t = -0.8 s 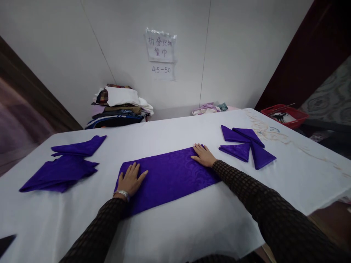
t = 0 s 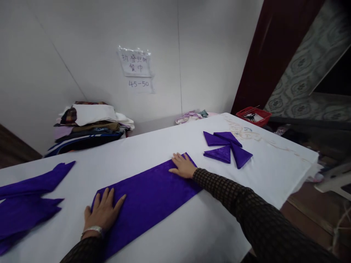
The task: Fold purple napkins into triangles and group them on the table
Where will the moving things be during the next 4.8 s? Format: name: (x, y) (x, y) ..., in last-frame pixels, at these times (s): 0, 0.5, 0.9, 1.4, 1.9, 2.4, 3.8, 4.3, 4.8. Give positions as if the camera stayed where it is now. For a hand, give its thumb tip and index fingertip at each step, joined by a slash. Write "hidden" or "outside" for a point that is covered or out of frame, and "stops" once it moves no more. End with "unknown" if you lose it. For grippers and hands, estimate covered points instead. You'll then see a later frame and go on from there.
left hand: (120, 198)/(113, 189) (124, 195)/(114, 188) (135, 193)/(124, 185) (147, 212)/(132, 202) (104, 243)/(83, 238) unknown
right hand: (168, 172)/(170, 160) (185, 188)/(185, 172) (196, 182)/(195, 169) (198, 182)/(196, 169) (193, 184)/(192, 171) (148, 238)/(147, 209) (192, 193)/(191, 176) (157, 237)/(154, 207) unknown

